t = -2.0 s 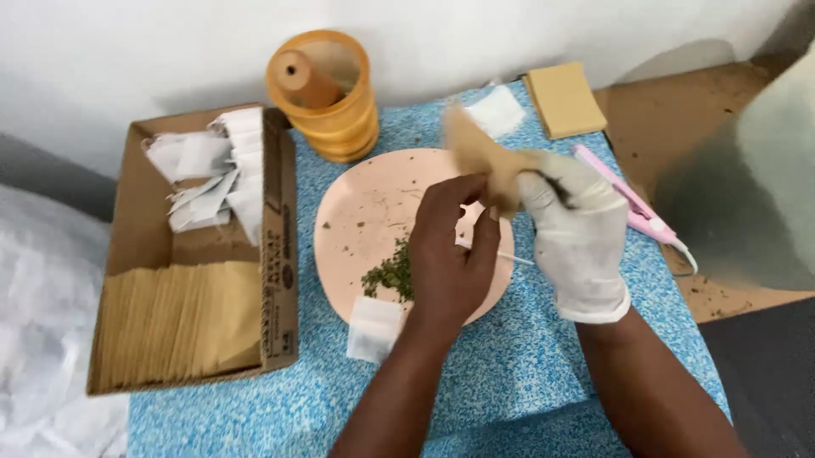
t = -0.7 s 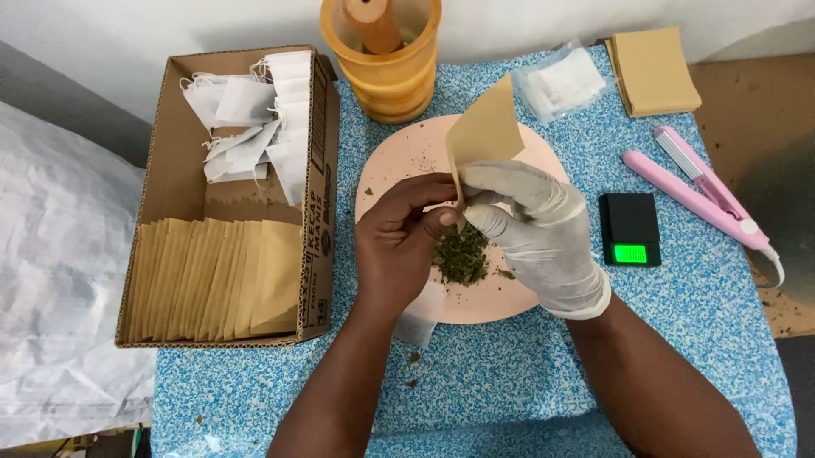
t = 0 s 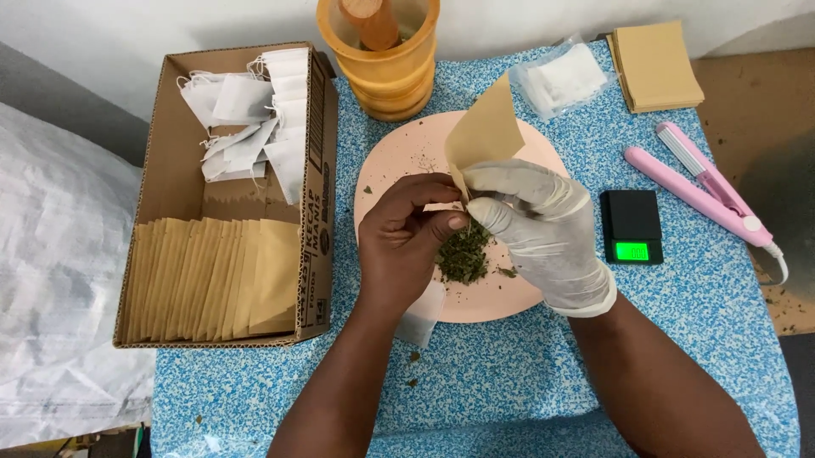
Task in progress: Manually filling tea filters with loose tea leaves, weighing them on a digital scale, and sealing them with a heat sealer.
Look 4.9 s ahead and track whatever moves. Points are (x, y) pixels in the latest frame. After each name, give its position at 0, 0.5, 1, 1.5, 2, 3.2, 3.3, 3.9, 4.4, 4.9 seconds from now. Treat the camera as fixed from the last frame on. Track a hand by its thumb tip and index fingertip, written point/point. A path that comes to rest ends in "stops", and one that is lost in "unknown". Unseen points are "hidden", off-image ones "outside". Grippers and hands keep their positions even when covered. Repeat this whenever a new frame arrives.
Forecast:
brown kraft paper pouch: (483, 136) (480, 142) (452, 159) (451, 164) (465, 153) (471, 197) (462, 201) (450, 197) (455, 197) (466, 198)
left hand: (462, 217)/(456, 195) (451, 209)/(459, 204) (455, 209)/(455, 209) (456, 207)/(458, 207) (452, 209)/(454, 206) (445, 214)/(462, 183) (441, 211)/(453, 185) (428, 205)/(445, 183) (448, 205)/(455, 179) (464, 215)/(467, 184)
right hand: (469, 205)/(471, 178) (468, 202)/(469, 180) (474, 188)/(485, 176) (467, 189)/(484, 183) (485, 198)/(472, 195) (502, 185)/(496, 186) (492, 188)/(497, 197) (474, 191)/(480, 184) (473, 184)/(486, 185) (488, 181)/(494, 187)

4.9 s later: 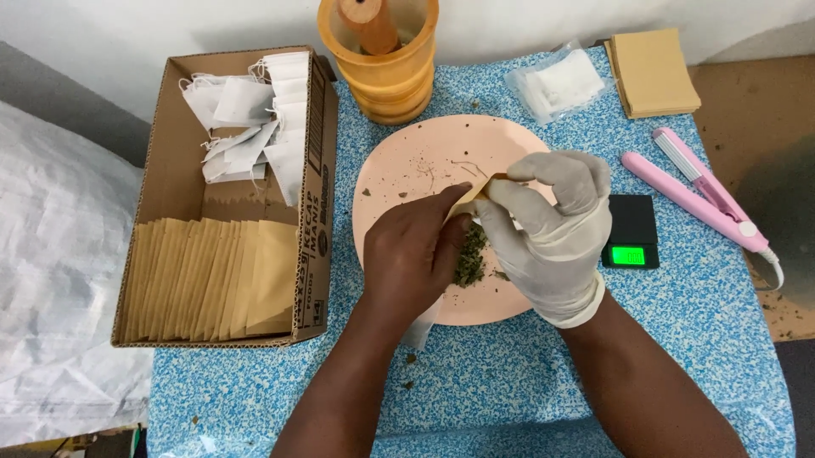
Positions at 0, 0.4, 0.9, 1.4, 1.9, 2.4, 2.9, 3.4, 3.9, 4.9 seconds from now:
brown kraft paper pouch: (462, 200) (455, 200) (441, 197) (440, 200) (439, 200) (435, 201) (443, 196) (440, 196) (423, 197) (417, 213)
left hand: (460, 217)/(463, 186) (437, 211)/(448, 185) (397, 211)/(422, 173) (391, 212)/(423, 178) (378, 215)/(413, 172) (375, 214)/(400, 166) (369, 201)/(393, 180) (379, 199)/(386, 185) (358, 204)/(338, 135) (342, 178)/(354, 154)
right hand: (484, 183)/(490, 189) (478, 189)/(482, 194) (480, 192)/(476, 206) (477, 199)/(467, 214) (460, 207)/(459, 224) (452, 210)/(456, 216) (456, 207)/(449, 224) (455, 210)/(453, 223) (489, 213)/(506, 141) (450, 229)/(435, 194)

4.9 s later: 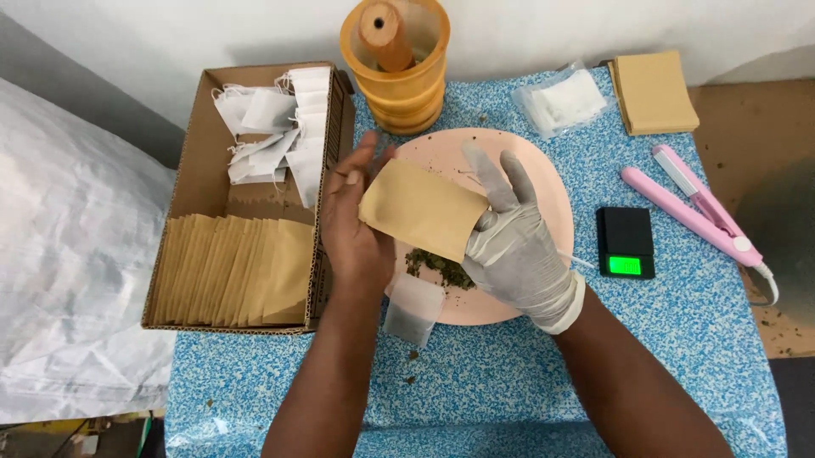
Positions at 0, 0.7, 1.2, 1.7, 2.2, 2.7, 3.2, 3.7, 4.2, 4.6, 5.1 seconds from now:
brown kraft paper pouch: (422, 210) (429, 227) (427, 242) (424, 237) (433, 252) (404, 248) (398, 253) (393, 253) (392, 254) (418, 243) (443, 206)
filled white tea filter bag: (413, 309) (413, 309) (413, 309) (413, 309) (413, 309) (413, 309) (413, 309) (415, 312) (420, 308) (460, 288) (529, 173)
left hand: (355, 175)/(367, 154) (407, 258)/(443, 177) (419, 274)/(445, 204) (414, 272)/(438, 194) (434, 278)/(459, 205) (419, 270)/(398, 199) (419, 281)/(394, 203) (409, 278)/(388, 204) (408, 278)/(389, 203) (430, 264)/(410, 196) (454, 229)/(427, 164)
right hand: (451, 225)/(438, 193) (466, 238)/(469, 248) (464, 247)/(454, 230) (467, 241)/(449, 230) (466, 248)/(447, 240) (457, 273)/(445, 247) (403, 292)/(412, 272) (413, 290)/(416, 256) (412, 283)/(413, 269) (439, 285)/(440, 225) (534, 180)/(562, 105)

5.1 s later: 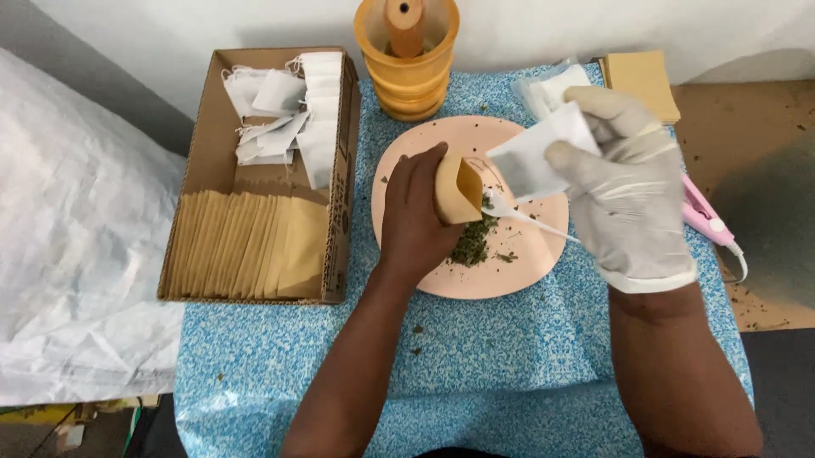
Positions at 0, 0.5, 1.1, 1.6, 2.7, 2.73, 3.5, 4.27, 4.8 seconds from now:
brown kraft paper pouch: (456, 188) (436, 184) (440, 188) (441, 188) (443, 186) (443, 186) (444, 187) (449, 191) (451, 197)
filled white tea filter bag: (542, 154) (494, 153) (487, 151) (487, 151) (475, 168) (473, 168) (470, 170) (468, 175) (474, 189)
left hand: (465, 211)/(444, 148) (445, 212)/(417, 146) (445, 214)/(422, 146) (445, 216)/(422, 146) (443, 216)/(424, 147) (443, 217)/(423, 147) (443, 219)/(424, 146) (441, 222)/(433, 149) (456, 227)/(446, 153)
right hand: (550, 157)/(575, 92) (496, 146)/(515, 91) (485, 146)/(504, 96) (490, 145)/(511, 98) (475, 179)/(485, 119) (474, 179)/(484, 119) (469, 180)/(478, 120) (470, 179)/(473, 144) (486, 186)/(475, 187)

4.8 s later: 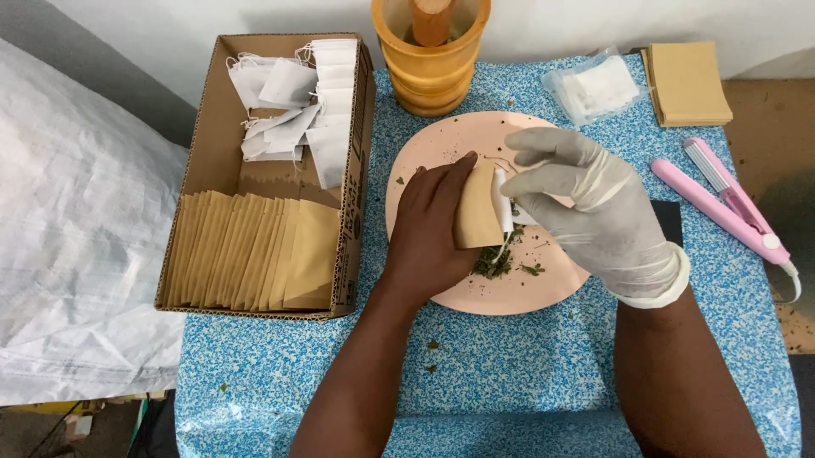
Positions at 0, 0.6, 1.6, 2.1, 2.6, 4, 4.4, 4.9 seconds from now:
filled white tea filter bag: (503, 201) (502, 234) hidden hidden hidden hidden hidden hidden
left hand: (479, 239)/(472, 157) (487, 244)/(492, 173) (433, 229)/(470, 184) (433, 226)/(469, 184) (445, 222)/(468, 181) (449, 216)/(466, 175) (448, 220)/(466, 175) (446, 223)/(468, 178)
right hand: (518, 198)/(506, 200) (513, 200)/(502, 214) (517, 221)/(506, 216) (499, 221)/(507, 220) (492, 217)/(495, 226) (478, 233)/(492, 216) (496, 224)/(503, 219) (539, 193)/(512, 212)

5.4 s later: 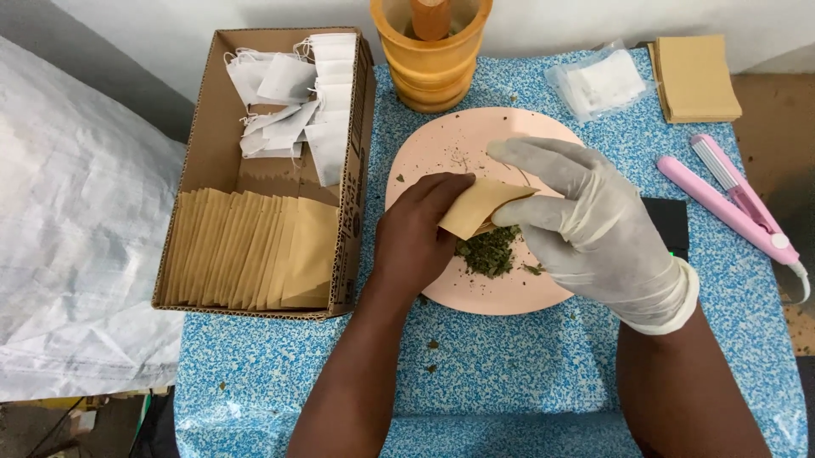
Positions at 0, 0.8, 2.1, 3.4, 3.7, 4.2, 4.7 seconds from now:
left hand: (447, 223)/(469, 177) (448, 225)/(469, 178) (448, 219)/(465, 166) (466, 199)/(456, 196) (473, 202)/(467, 198) (464, 194)/(459, 196) (472, 200)/(466, 200)
right hand: (531, 200)/(499, 218) (504, 213)/(501, 215) (511, 190)/(506, 196) (503, 196)/(499, 147) (509, 181)/(508, 135) (654, 120)/(661, 88) (715, 203)/(748, 171)

